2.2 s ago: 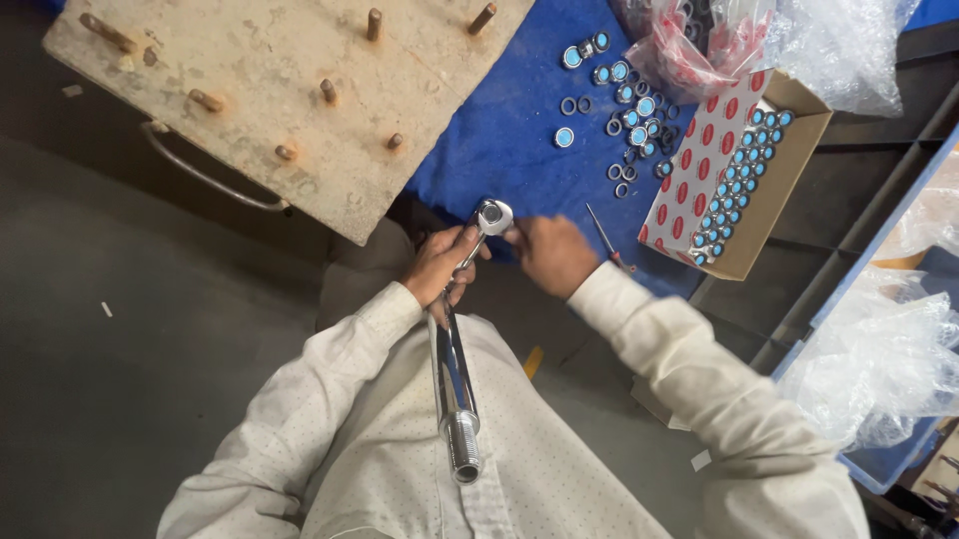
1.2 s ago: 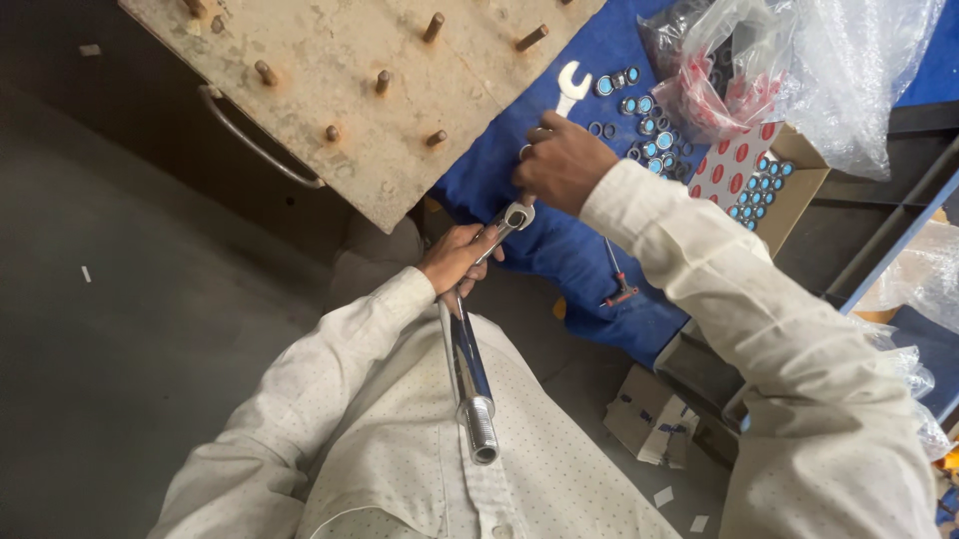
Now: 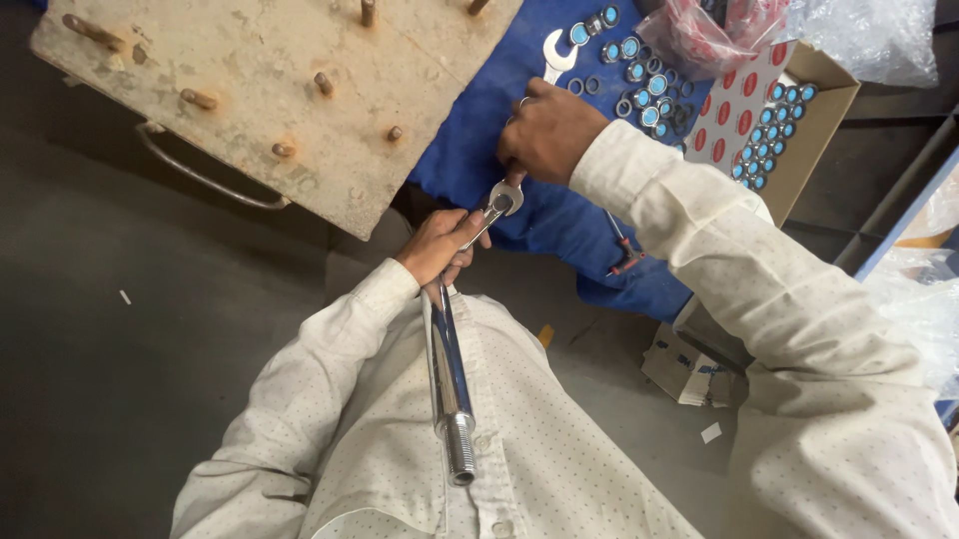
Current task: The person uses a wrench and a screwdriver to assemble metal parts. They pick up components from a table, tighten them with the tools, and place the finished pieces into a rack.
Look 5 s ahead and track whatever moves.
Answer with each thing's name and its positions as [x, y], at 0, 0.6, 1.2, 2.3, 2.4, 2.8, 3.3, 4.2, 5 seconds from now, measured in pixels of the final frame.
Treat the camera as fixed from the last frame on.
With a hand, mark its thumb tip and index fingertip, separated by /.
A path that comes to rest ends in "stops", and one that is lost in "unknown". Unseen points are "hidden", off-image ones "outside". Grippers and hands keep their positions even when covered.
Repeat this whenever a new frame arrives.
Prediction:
chrome L-shaped faucet: [445, 341] [464, 332] [441, 332] [463, 313] [463, 313] [466, 316] [464, 323] [427, 307] [454, 330]
silver open-ended wrench: [532, 123] [527, 243] [560, 204] [557, 263] [599, 270] [596, 270] [528, 248] [563, 178] [531, 241]
right hand: [510, 188]/[518, 163] [499, 210]/[500, 214] [515, 201]/[525, 204] [560, 262]/[545, 280] [576, 272]/[558, 282] [564, 259]/[551, 261] [522, 245]/[532, 254] [556, 186]/[575, 175] [516, 241]/[537, 247]

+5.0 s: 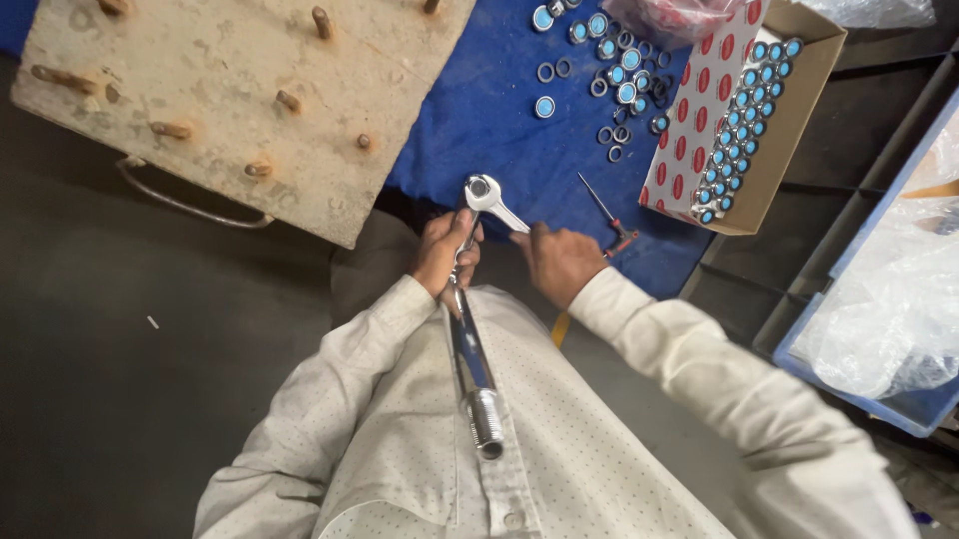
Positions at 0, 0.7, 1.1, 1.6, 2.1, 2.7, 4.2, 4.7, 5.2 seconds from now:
chrome L-shaped faucet: [465, 332] [456, 322] [459, 324] [458, 325] [458, 317] [467, 315] [469, 312] [477, 315] [485, 315]
silver open-ended wrench: [530, 237] [572, 186] [520, 104] [550, 139] [550, 220] [516, 242] [525, 234] [514, 242] [505, 244]
left hand: [464, 210]/[475, 239] [463, 204]/[475, 234] [470, 202]/[476, 238] [467, 202]/[475, 237] [468, 201]/[476, 235] [466, 197]/[478, 230] [466, 195]/[480, 227] [481, 196]/[480, 234] [474, 195]/[482, 234]
right hand: [516, 239]/[537, 241] [555, 188]/[553, 180] [517, 134]/[523, 118] [542, 153]/[547, 149] [537, 218]/[536, 219] [506, 224]/[505, 237] [519, 233]/[532, 242] [505, 246]/[523, 248] [500, 255]/[503, 248]

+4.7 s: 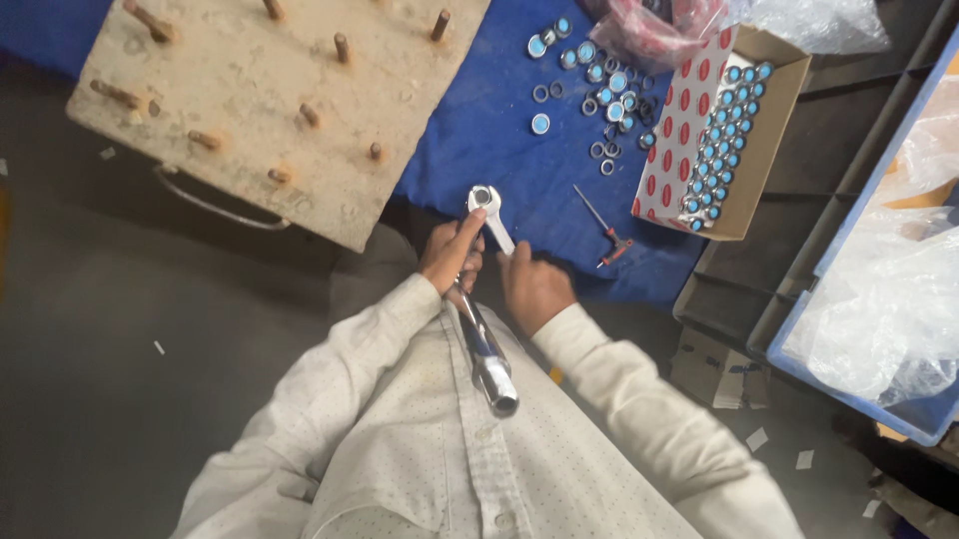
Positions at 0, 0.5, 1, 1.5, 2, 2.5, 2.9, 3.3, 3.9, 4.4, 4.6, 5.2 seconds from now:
chrome L-shaped faucet: [474, 322] [482, 323] [472, 335] [470, 328] [465, 327] [457, 331] [454, 334] [459, 328] [467, 322] [459, 316] [458, 313] [441, 321]
silver open-ended wrench: [511, 255] [502, 255] [556, 170] [487, 127] [528, 141] [532, 157] [538, 157] [538, 176] [536, 230] [530, 244] [519, 242] [546, 231]
left hand: [480, 209]/[479, 246] [474, 209]/[481, 247] [479, 216]/[475, 253] [479, 210]/[474, 254] [471, 209]/[473, 251] [480, 215]/[466, 254] [479, 214]/[466, 252] [473, 210]/[468, 252] [482, 230]/[477, 245] stops
right hand: [502, 258]/[520, 261] [497, 266]/[500, 260] [524, 190]/[529, 176] [491, 164]/[497, 153] [507, 175]/[513, 159] [503, 188]/[520, 173] [506, 184]/[520, 174] [506, 188]/[517, 187] [539, 220]/[536, 235] [522, 247]/[526, 252] [516, 242]/[524, 249] [532, 237]/[549, 232]

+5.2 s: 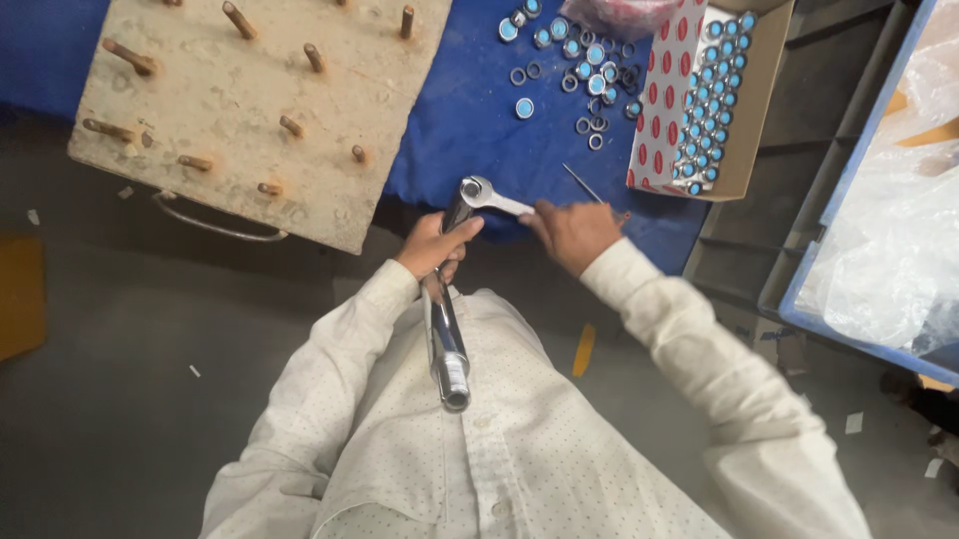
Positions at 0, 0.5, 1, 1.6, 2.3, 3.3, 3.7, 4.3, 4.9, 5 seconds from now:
chrome L-shaped faucet: [442, 314] [437, 326] [432, 325] [484, 314] [472, 317] [450, 328] [464, 339] [487, 313] [543, 206] [544, 211]
silver open-ended wrench: [536, 214] [533, 171] [539, 182] [528, 192] [520, 220] [544, 192] [532, 195] [515, 211] [500, 125] [500, 125]
left hand: [478, 221]/[463, 240] [473, 210]/[457, 248] [472, 209]/[455, 251] [452, 192]/[471, 236] [472, 208]/[477, 233] [474, 215]/[475, 238] [471, 211]/[470, 244] [444, 201]/[471, 234] [338, 139]/[375, 170] [357, 168]/[387, 211]
right hand: [523, 222]/[541, 215] [531, 179]/[541, 162] [537, 189]/[553, 179] [512, 193]/[535, 192] [518, 219]/[534, 225] [499, 195]/[508, 197] [496, 196]/[499, 198] [480, 201]/[486, 207] [567, 210]/[583, 145] [549, 204]/[556, 149]

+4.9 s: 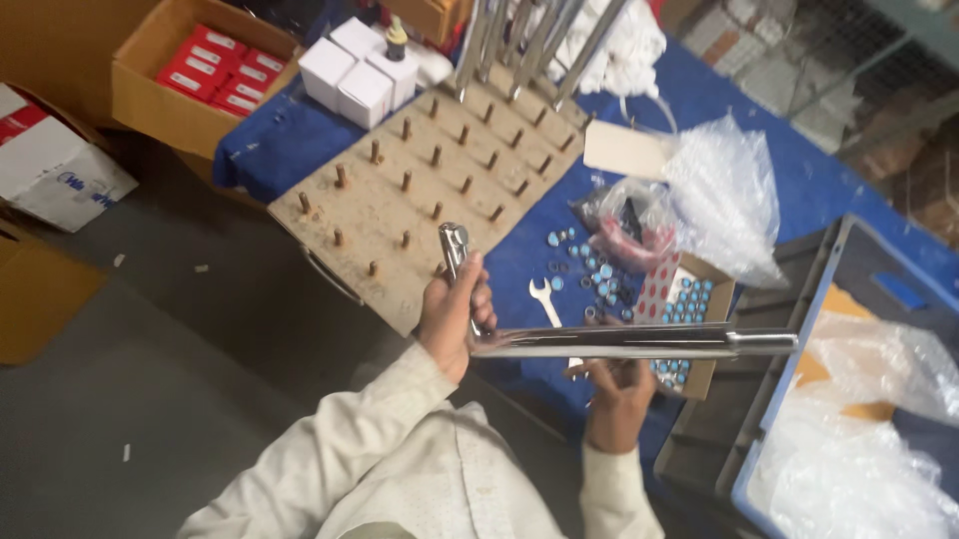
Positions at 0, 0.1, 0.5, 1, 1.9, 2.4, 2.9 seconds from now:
chrome L-shaped faucet: [577, 343] [578, 343] [505, 339] [482, 191] [461, 111] [466, 100] [455, 15]
left hand: [480, 263]/[486, 287] [500, 269]/[498, 299] [596, 316]/[586, 333] [529, 227]/[532, 215] [483, 105]/[482, 115] [485, 72]/[487, 82] outside
right hand: [591, 354]/[609, 320] [578, 351]/[590, 322] [532, 333]/[537, 320] [525, 208]/[488, 187] [483, 127]/[473, 121] [484, 124]/[477, 106] [437, 61]/[457, 41]

